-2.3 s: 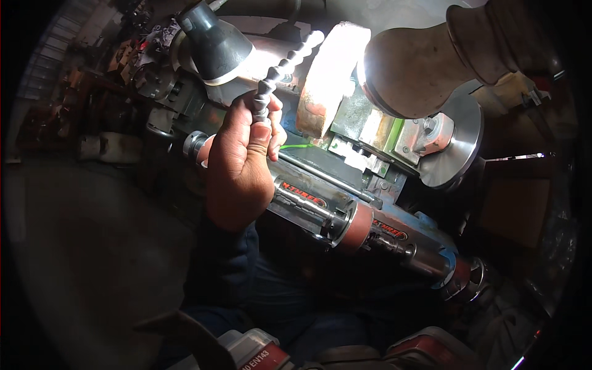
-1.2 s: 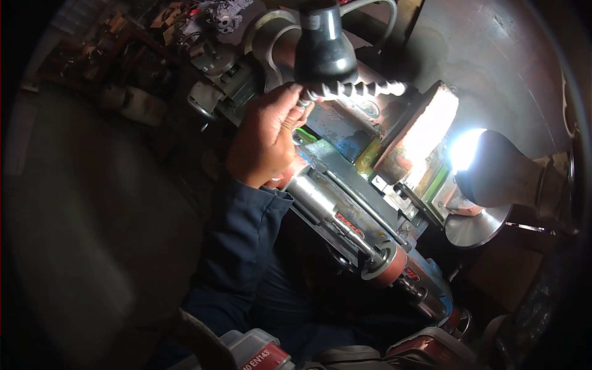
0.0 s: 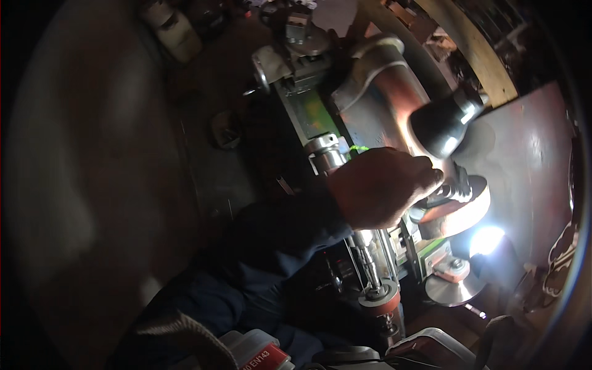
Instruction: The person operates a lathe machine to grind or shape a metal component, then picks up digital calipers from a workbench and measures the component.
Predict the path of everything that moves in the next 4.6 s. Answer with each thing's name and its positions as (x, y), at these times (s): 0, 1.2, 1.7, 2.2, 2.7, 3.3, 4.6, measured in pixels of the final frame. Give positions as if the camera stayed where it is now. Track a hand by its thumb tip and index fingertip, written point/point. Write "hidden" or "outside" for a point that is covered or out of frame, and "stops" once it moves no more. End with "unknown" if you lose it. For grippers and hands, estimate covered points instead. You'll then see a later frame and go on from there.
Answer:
white segmented coolant hose: (451, 191) (454, 191) (469, 223) (486, 274) (495, 306) (486, 276) (491, 295)
small chrome handwheel with crank: (333, 277) (333, 277) (333, 277) (333, 277) (333, 277) (333, 277) (305, 245)
left hand: (410, 187)/(438, 171) (434, 189)/(436, 179) (434, 221)/(442, 216) (437, 244)/(444, 239) (432, 231)/(438, 229) (410, 184)/(417, 175) (300, 236)/(295, 227)
right hand: (385, 289)/(385, 285) (405, 294)/(407, 288) (392, 344)/(397, 340) (378, 359)/(382, 357) (374, 359)/(378, 357) (438, 303)/(442, 294) (438, 277)/(439, 275)

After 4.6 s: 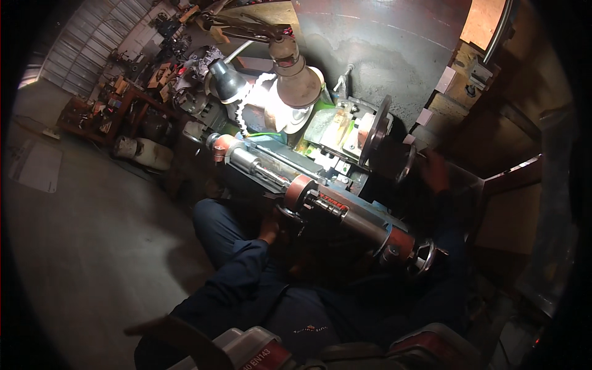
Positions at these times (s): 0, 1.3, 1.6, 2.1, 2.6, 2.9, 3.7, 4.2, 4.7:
small chrome handwheel with crank: (289, 214) (302, 212) (300, 208) (271, 211) (298, 208) (300, 206) stops
spoked metal feed handwheel: (407, 164) (419, 166) (419, 165) (395, 158) (415, 162) stops
left hand: (282, 211)/(283, 210) (298, 226)/(298, 222) (306, 231)/(308, 229) (308, 227)/(309, 224) (311, 224)/(312, 225) (294, 200)/(293, 198) (312, 222)/(313, 218) (293, 209)/(295, 207) (300, 208)/(295, 193)
right hand: (424, 160)/(426, 158) (428, 175)/(426, 178) (428, 173)/(425, 176) (421, 163)/(420, 164) (433, 158)/(433, 157) (426, 171)/(427, 169) (427, 170)/(421, 174) (470, 268)/(481, 266) (472, 263)/(480, 258)

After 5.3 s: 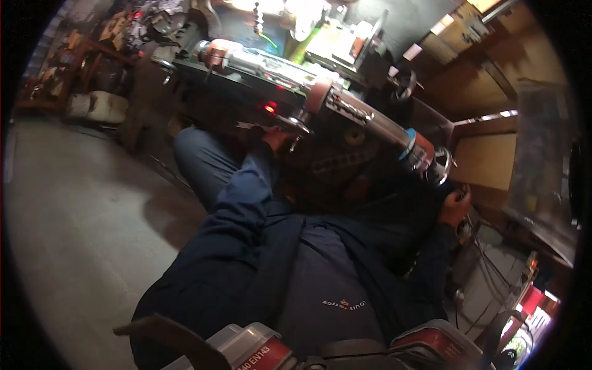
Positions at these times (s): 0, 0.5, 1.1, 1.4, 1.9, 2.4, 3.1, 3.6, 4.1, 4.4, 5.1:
bent sheet-metal splash guard: (262, 85) (262, 85) (262, 85) (262, 85) (262, 85) (262, 85) (270, 85) (264, 70) (260, 61) (262, 53) (286, 50)
left hand: (294, 138)/(299, 136) (307, 192)/(297, 189) (354, 161)/(351, 162) (333, 150)/(330, 151) (298, 123)/(303, 119) (284, 100)/(275, 102) (311, 98)/(249, 75) (302, 90)/(243, 63) (290, 76)/(237, 52) (291, 73)/(225, 46) (302, 72)/(246, 33)
right hand: (456, 189)/(467, 186) (428, 212)/(445, 206) (429, 222)/(443, 214) (431, 216)/(444, 210) (434, 219)/(449, 215) (441, 195)/(458, 188) (417, 142)/(425, 134) (426, 112)/(429, 110) stops

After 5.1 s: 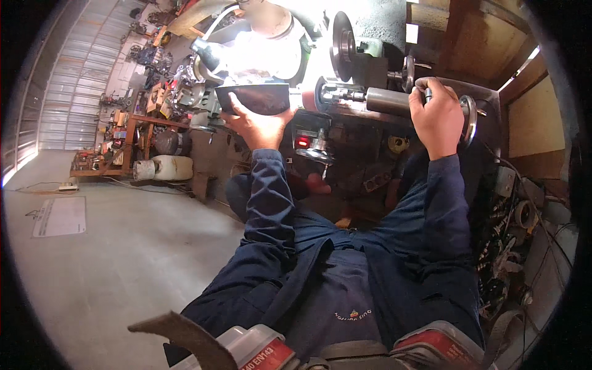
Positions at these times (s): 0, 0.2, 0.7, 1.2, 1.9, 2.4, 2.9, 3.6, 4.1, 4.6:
bent sheet-metal splash guard: (254, 99) (255, 99) (253, 106) (245, 144) (176, 200) (242, 199) (267, 198) hidden hidden hidden
left hand: (293, 106)/(229, 95) (294, 106)/(229, 93) (292, 113)/(229, 102) (296, 138)/(235, 138) (208, 185)/(168, 215) (262, 190)/(237, 202) (283, 198)/(264, 204) (246, 191)/(259, 191) (259, 155)/(232, 149) (260, 130)/(248, 126)
right hand: (417, 90)/(424, 83) (417, 90)/(423, 84) (417, 90)/(422, 84) (427, 88)/(429, 83) (428, 89)/(431, 83) (438, 112)/(444, 103) (445, 109)/(456, 103) (496, 195)/(502, 188) (452, 197)/(449, 214) (503, 251)/(511, 254)

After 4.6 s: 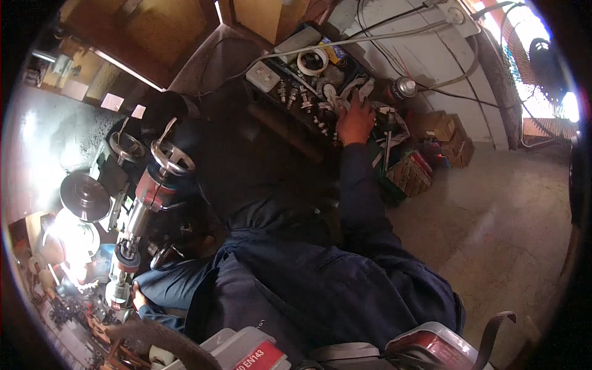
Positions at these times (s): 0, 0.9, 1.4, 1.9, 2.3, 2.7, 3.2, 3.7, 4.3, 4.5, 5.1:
crumpled pale rag: (388, 122) (381, 138) (384, 110) hidden hidden hidden hidden hidden hidden hidden hidden
dirty white cloth strip: (340, 94) (340, 94) (340, 94) (353, 84) (357, 89) (357, 89) hidden hidden hidden hidden hidden
yellow striped box and red packet bunch: (410, 174) (410, 174) (410, 174) (410, 174) (415, 172) (413, 174) (409, 167) (408, 160) (337, 71) stops
long steel caliper: (380, 154) (380, 154) (380, 154) (380, 154) (380, 154) (380, 154) (380, 154) (380, 154) (380, 154) (389, 154) (410, 152)
left hand: (138, 276)/(134, 280) (161, 264)/(140, 262) (158, 267)/(138, 263) (158, 265)/(140, 263) (191, 256)/(177, 249) (203, 243)/(195, 228) (204, 244)/(195, 226) (199, 238)/(190, 221) (232, 209)/(228, 195) (246, 197)/(241, 187) (242, 190)/(238, 187)
right hand: (345, 108)/(356, 98) (376, 145)/(392, 140) (376, 128)/(385, 119) (344, 85)/(355, 79) (400, 163)/(402, 165) (416, 176)/(434, 172) (402, 172)/(430, 164) (400, 156)/(429, 155) (354, 110)/(372, 110) (371, 157)/(385, 157) (403, 153)/(409, 160)

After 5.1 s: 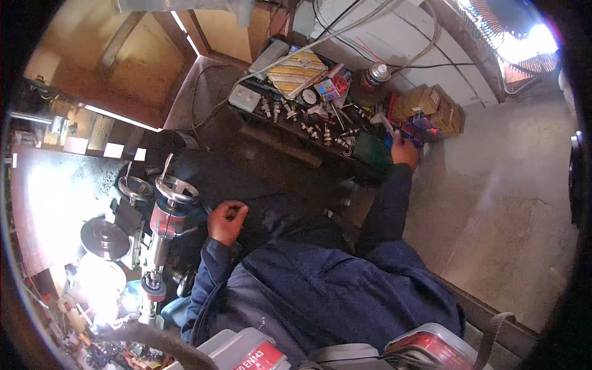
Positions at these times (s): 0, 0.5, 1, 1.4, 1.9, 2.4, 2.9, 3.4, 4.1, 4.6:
long steel caliper: (391, 130) (415, 135) stops
green hinged case: (373, 152) (373, 152) (373, 152) (373, 152) (373, 152) (373, 152) (373, 152) (384, 158) (390, 150) (390, 149)
left hand: (245, 208)/(241, 207) (239, 204)/(241, 207) (244, 199)/(244, 205) (243, 202)/(242, 207) (239, 201)/(239, 207) (244, 202)/(245, 207) (247, 199)/(247, 204) (261, 184)/(258, 180) (255, 190)/(254, 187) (255, 190)/(253, 188)
right hand: (393, 134)/(402, 139) (360, 111)/(363, 112) (358, 106)/(360, 107) (357, 107)/(358, 107) (348, 104)/(350, 106) (355, 107)/(361, 105) (368, 91)/(373, 87) (362, 167)/(370, 169) (390, 161)/(392, 163) (392, 160)/(396, 157)

